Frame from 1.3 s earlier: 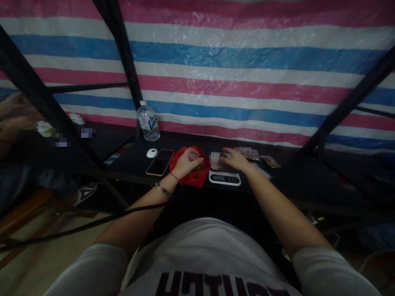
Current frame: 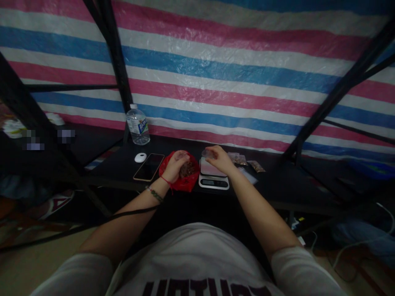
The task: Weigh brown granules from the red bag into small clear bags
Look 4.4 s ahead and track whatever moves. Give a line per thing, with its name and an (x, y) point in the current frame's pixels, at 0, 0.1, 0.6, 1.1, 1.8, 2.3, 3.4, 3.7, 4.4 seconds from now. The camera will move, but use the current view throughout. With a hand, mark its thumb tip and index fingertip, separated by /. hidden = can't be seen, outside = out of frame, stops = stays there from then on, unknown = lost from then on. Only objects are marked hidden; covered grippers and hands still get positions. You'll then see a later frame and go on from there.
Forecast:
small clear zip bag: (186, 166) (186, 167) (192, 179) (210, 176) (208, 170) (208, 172) (208, 174) (208, 176) (208, 180)
left hand: (190, 157)/(186, 154) (187, 155)/(187, 154) (197, 170)/(205, 171) (209, 184)/(209, 182) (210, 181)/(210, 171) (210, 182)/(210, 175) (203, 168)/(201, 169) (206, 170)/(203, 170) (206, 174)/(206, 174)
right hand: (207, 159)/(205, 149) (213, 161)/(212, 153) (206, 173)/(203, 164) (218, 169)/(218, 171) (215, 168)/(214, 167) (214, 168)/(214, 169) (214, 168)/(215, 168) (210, 171)/(210, 170) (207, 174)/(208, 175)

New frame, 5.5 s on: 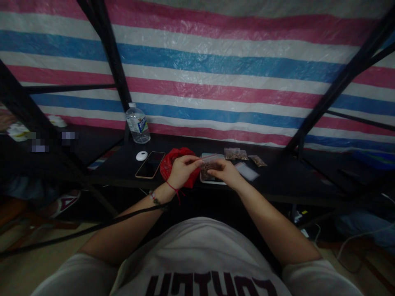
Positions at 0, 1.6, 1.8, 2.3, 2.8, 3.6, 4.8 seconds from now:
red plastic bag of brown granules: (178, 164) (180, 165) (179, 166) (181, 153) (180, 159) (180, 160) (179, 163)
left hand: (202, 162)/(201, 160) (175, 158)/(175, 148) (176, 155)/(175, 148) (175, 135)/(175, 136) (182, 154)/(183, 152) (178, 150)/(179, 146) (190, 167)/(189, 169)
right hand: (207, 172)/(207, 163) (195, 178)/(189, 172) (194, 180)/(189, 178) (196, 154)/(190, 155) (189, 172)/(190, 174) (184, 143)/(182, 147) (204, 160)/(205, 148)

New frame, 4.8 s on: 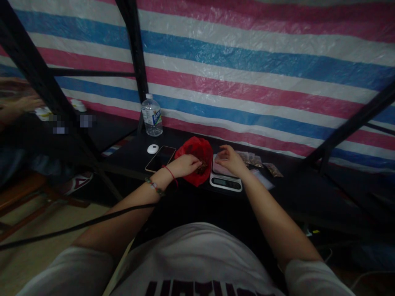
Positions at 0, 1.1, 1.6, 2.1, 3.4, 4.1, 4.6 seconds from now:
small clear scoop cup: (219, 157) (199, 164) stops
left hand: (201, 167)/(200, 169) (196, 167)/(195, 162) (197, 159)/(197, 156) unknown
right hand: (216, 162)/(218, 149) (200, 167)/(196, 165) (195, 164)/(192, 158) (201, 167)/(197, 165) (195, 166)/(195, 159) stops

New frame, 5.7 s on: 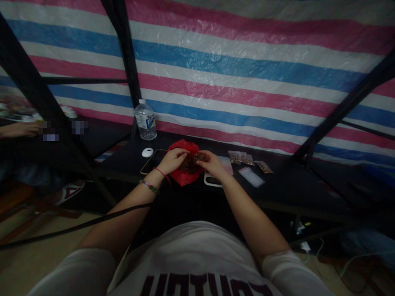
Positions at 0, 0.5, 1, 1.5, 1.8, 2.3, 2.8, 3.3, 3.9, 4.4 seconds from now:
small clear scoop cup: (201, 157) (222, 162) stops
small clear zip bag: hidden hidden hidden hidden (249, 173) (220, 181) (215, 172) (215, 176) stops
left hand: (187, 155)/(191, 154) (191, 169)/(190, 164) (195, 166)/(190, 160) (192, 159)/(191, 162) (191, 159)/(192, 158) (213, 177)/(214, 178) (213, 168)/(211, 170) (216, 175)/(215, 178) (212, 176)/(211, 181) (208, 178)/(207, 184)
right hand: (197, 163)/(198, 153) (219, 164)/(220, 158) (240, 167)/(242, 162) unknown

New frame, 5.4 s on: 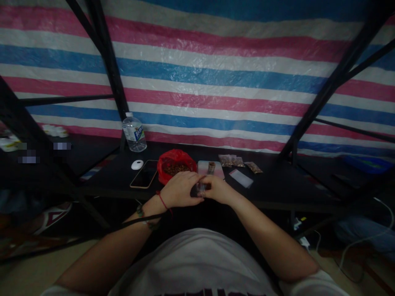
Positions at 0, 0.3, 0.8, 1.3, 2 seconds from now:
small clear scoop cup: (211, 168) (211, 168) (212, 167) (208, 171) (207, 175)
small clear zip bag: (200, 188) (199, 188) (187, 173) (192, 177) (197, 178)
left hand: (201, 200)/(205, 179) (204, 200)/(204, 180) (194, 177)/(187, 166) (200, 185)/(195, 171) (204, 185)/(200, 176)
right hand: (198, 196)/(196, 191) (199, 191)/(195, 190) (211, 168)/(214, 158) (203, 178)/(204, 165) (205, 181)/(203, 165)

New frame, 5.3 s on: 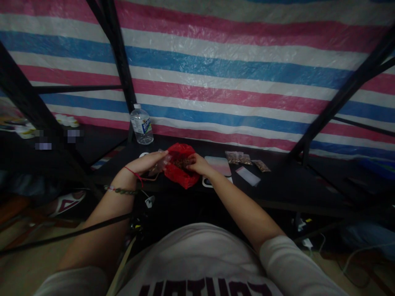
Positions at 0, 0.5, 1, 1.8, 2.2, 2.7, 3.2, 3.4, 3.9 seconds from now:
small clear scoop cup: (189, 161) (191, 159) (199, 158) (220, 164) stops
small clear zip bag: hidden (166, 168) (165, 158) (198, 161) (217, 175) (214, 167) (219, 168) (219, 169) (208, 181)
right hand: (187, 168)/(188, 159) (189, 165)/(190, 157) (197, 164)/(198, 155) (220, 160)/(220, 155) (220, 176)/(214, 176) (221, 174)/(216, 172) (227, 171)/(221, 163) (224, 173)/(219, 165) (208, 185)/(206, 184)

